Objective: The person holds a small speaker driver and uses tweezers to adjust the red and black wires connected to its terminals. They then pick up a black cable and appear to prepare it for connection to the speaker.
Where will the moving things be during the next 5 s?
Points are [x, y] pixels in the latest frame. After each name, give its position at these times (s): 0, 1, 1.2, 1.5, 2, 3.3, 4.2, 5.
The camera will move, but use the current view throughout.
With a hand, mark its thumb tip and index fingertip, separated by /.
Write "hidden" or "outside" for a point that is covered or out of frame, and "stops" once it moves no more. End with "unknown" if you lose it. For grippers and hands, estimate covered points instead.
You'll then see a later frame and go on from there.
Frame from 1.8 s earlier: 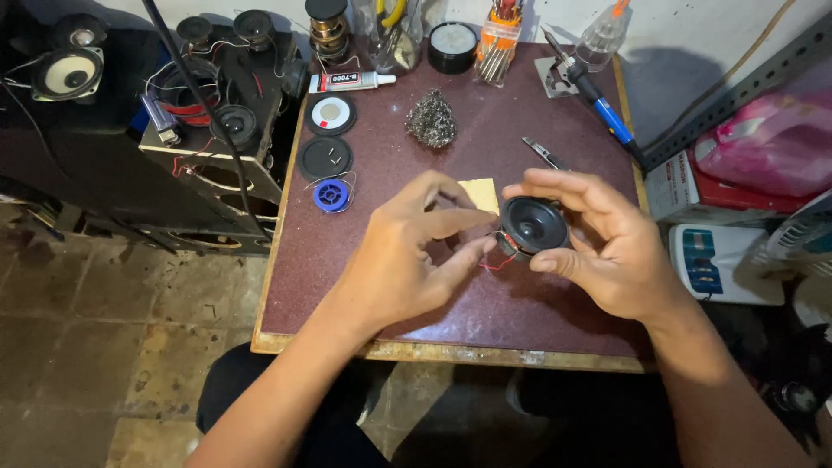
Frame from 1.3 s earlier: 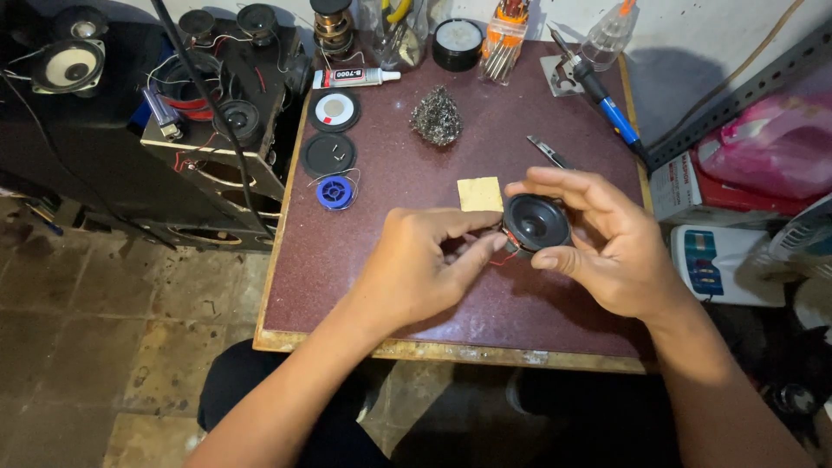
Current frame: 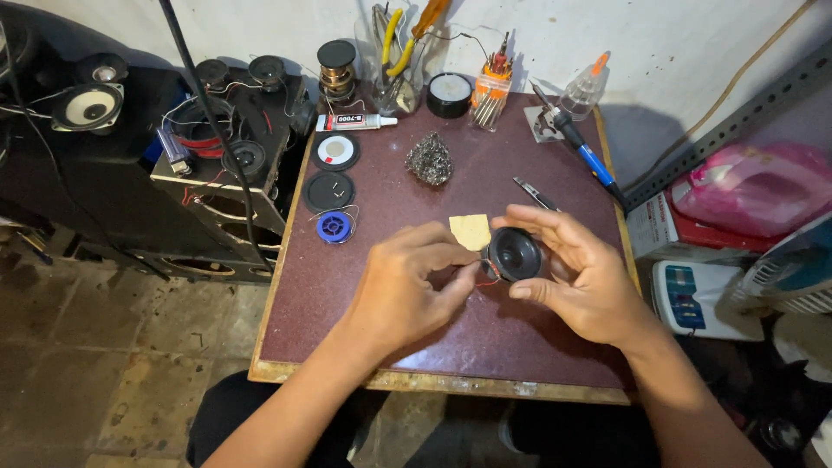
small black speaker driver: [512, 255] [514, 257] [513, 263] [514, 277] [519, 290] [545, 261] [498, 312] [463, 272]
short red wire: [487, 283] [492, 287] [492, 296] [495, 315] [506, 333] [525, 304] [522, 354] hidden
left hand: [476, 265]/[479, 263] [481, 264]/[478, 261] [481, 266]/[480, 265] [482, 279]/[487, 281] [486, 290]/[491, 293] [464, 247]/[472, 235] [524, 332]/[539, 268] [458, 299]/[486, 214]
right hand: [512, 292]/[512, 213] [517, 291]/[509, 221] [518, 296]/[503, 230] [527, 307]/[501, 245] [542, 319]/[508, 258] [574, 280]/[540, 218] [524, 295]/[485, 235] [480, 289]/[487, 263]

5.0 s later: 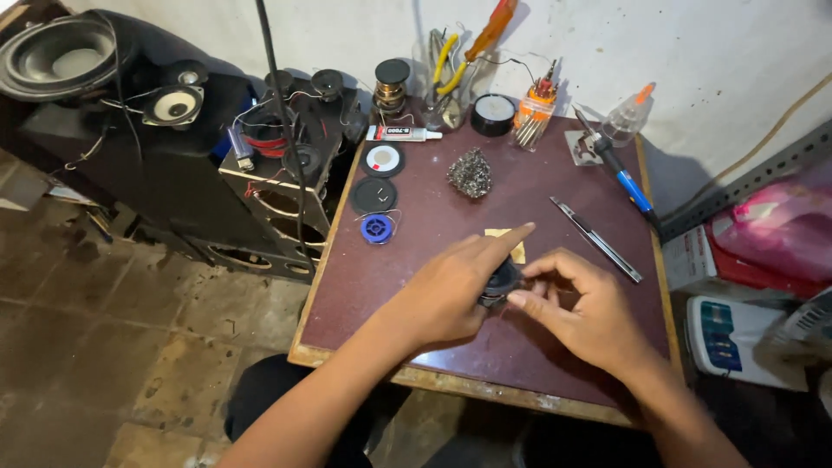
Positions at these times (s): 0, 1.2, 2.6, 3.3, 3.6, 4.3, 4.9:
small black speaker driver: [501, 279] [524, 257] stops
slim silver utility knife: [595, 239] [595, 239] [565, 249] [541, 309] [541, 313] [536, 311] [528, 304]
left hand: [492, 307]/[526, 227] [503, 295]/[496, 275] [490, 284]/[489, 278] [486, 285]/[491, 289] [488, 286]/[491, 286] stops
right hand: [514, 299]/[522, 276] [507, 276]/[535, 231] [577, 268]/[565, 253] [549, 327]/[558, 323] [549, 330]/[558, 330] [540, 327]/[557, 341] [526, 321]/[546, 339]

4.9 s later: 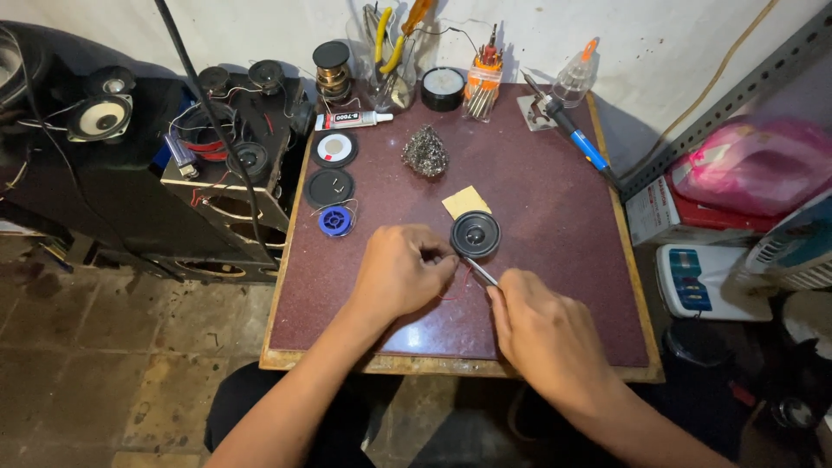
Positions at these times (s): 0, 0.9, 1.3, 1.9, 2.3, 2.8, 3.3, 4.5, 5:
small black speaker driver: [474, 234] [474, 234] [474, 234] [474, 234] [474, 234] [474, 234] [474, 234] [459, 224] [392, 171]
slim silver utility knife: [489, 278] [489, 279] [489, 274] [494, 280] [492, 278] [479, 290] [498, 292] [531, 279] [519, 189]
short red wire: [455, 298] hidden hidden hidden hidden hidden hidden hidden [428, 181]
left hand: [450, 259]/[453, 261] [450, 258]/[442, 266] [451, 253]/[440, 266] [448, 254]/[445, 264] [455, 254]/[455, 253] [435, 232]/[440, 235] [419, 248]/[434, 232] [470, 246]/[458, 177] [381, 169]/[356, 129]
right hand: [492, 295]/[512, 310] [491, 296]/[507, 306] [484, 292]/[504, 302] [489, 296]/[509, 306] [489, 290]/[504, 293] [489, 308]/[507, 314] [499, 305]/[513, 302] [564, 295]/[558, 291] [534, 193]/[553, 226]

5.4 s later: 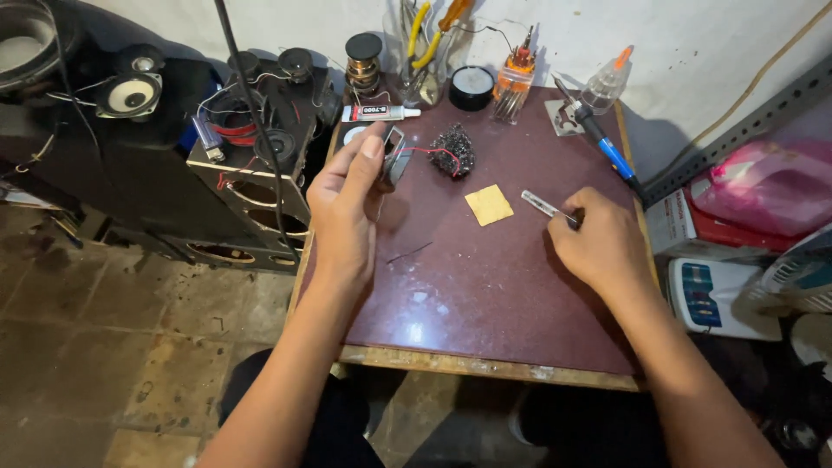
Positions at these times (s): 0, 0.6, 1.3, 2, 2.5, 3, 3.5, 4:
small black speaker driver: [393, 157] [354, 146] [314, 148] [434, 209] [441, 220] [440, 227] [445, 239] [428, 216]
slim silver utility knife: [556, 213] [526, 185] stops
short red wire: [437, 152] [402, 137] [388, 133] [466, 190] [532, 239] [531, 243] [505, 235] [485, 229]
short thin black wire: [408, 252] [392, 255] hidden hidden [357, 245] stops
left hand: [380, 142]/[381, 122] [339, 141]/[351, 121] [319, 139]/[322, 112] [457, 213]/[451, 184] [460, 216]/[464, 199] [464, 217]/[471, 195] [451, 189]/[473, 243] [459, 224]/[465, 175]
right hand: [554, 222]/[565, 215] [426, 244]/[430, 244] [369, 263]/[394, 265] [473, 237]/[474, 218] [481, 231]/[479, 227] [488, 234]/[483, 233] [494, 234]/[492, 229] [497, 232]/[483, 234]

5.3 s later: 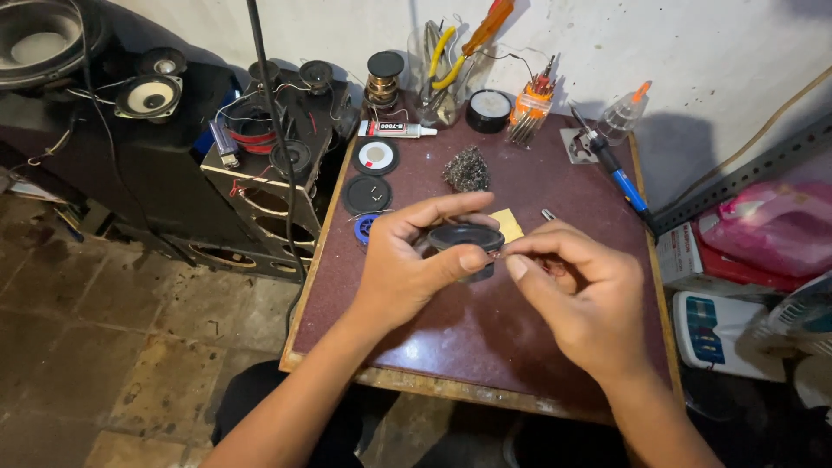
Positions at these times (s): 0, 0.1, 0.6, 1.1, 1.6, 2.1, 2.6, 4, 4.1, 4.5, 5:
small black speaker driver: [465, 247] [468, 247] [474, 249] [481, 262] [468, 245] [478, 256] [486, 266] [507, 275] [512, 267] [515, 256] [508, 279]
short red wire: [549, 264] [504, 255] [507, 259] [510, 264] [501, 250] [554, 263] [551, 276] [595, 284] [598, 282] [608, 281] [594, 281]
left hand: [485, 256]/[486, 201] [489, 266]/[488, 200] [495, 275]/[491, 203] [486, 236]/[503, 212] [478, 254]/[484, 196] [492, 240]/[500, 216] [481, 215]/[519, 252] [494, 237]/[513, 306] [479, 223]/[526, 269] [515, 268]/[532, 225] [493, 231]/[534, 314]
right hand: [514, 259]/[505, 259] [513, 261]/[509, 259] [515, 267]/[516, 264] [517, 271]/[522, 265] [513, 262]/[504, 254] [517, 259]/[514, 268] [526, 258]/[523, 257] [546, 263]/[546, 258] [550, 259]/[549, 262] [557, 252]/[555, 256] [544, 257]/[544, 257]

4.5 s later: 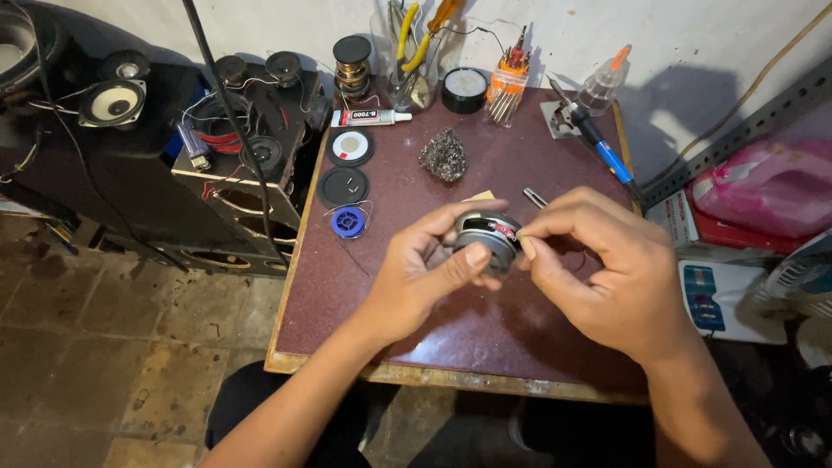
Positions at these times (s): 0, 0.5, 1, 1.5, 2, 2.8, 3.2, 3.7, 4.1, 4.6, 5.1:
small black speaker driver: [486, 242] [482, 266] [480, 259] [482, 257] [476, 254] [469, 264] [461, 265] [450, 259] [451, 253] [476, 255] [501, 233]
short red wire: [580, 261] [566, 262] [566, 263] hidden hidden hidden hidden [518, 263] [524, 270] [524, 270] hidden
left hand: [484, 255]/[503, 208] [466, 216]/[513, 299] [469, 226]/[509, 250] [456, 214]/[506, 235] [463, 224]/[486, 263] [467, 240]/[489, 263] [474, 249]/[493, 259] [452, 214]/[494, 227] [422, 189]/[472, 239] [424, 203]/[496, 253] [475, 248]/[479, 234]
right hand: [527, 234]/[526, 239] [514, 240]/[514, 240] [515, 240]/[514, 242] [511, 245]/[510, 255] [514, 243]/[510, 253] [508, 250]/[500, 245] [513, 240]/[505, 244] [529, 260]/[520, 262] [472, 305]/[464, 212] [484, 289]/[471, 223] [500, 271]/[496, 205]

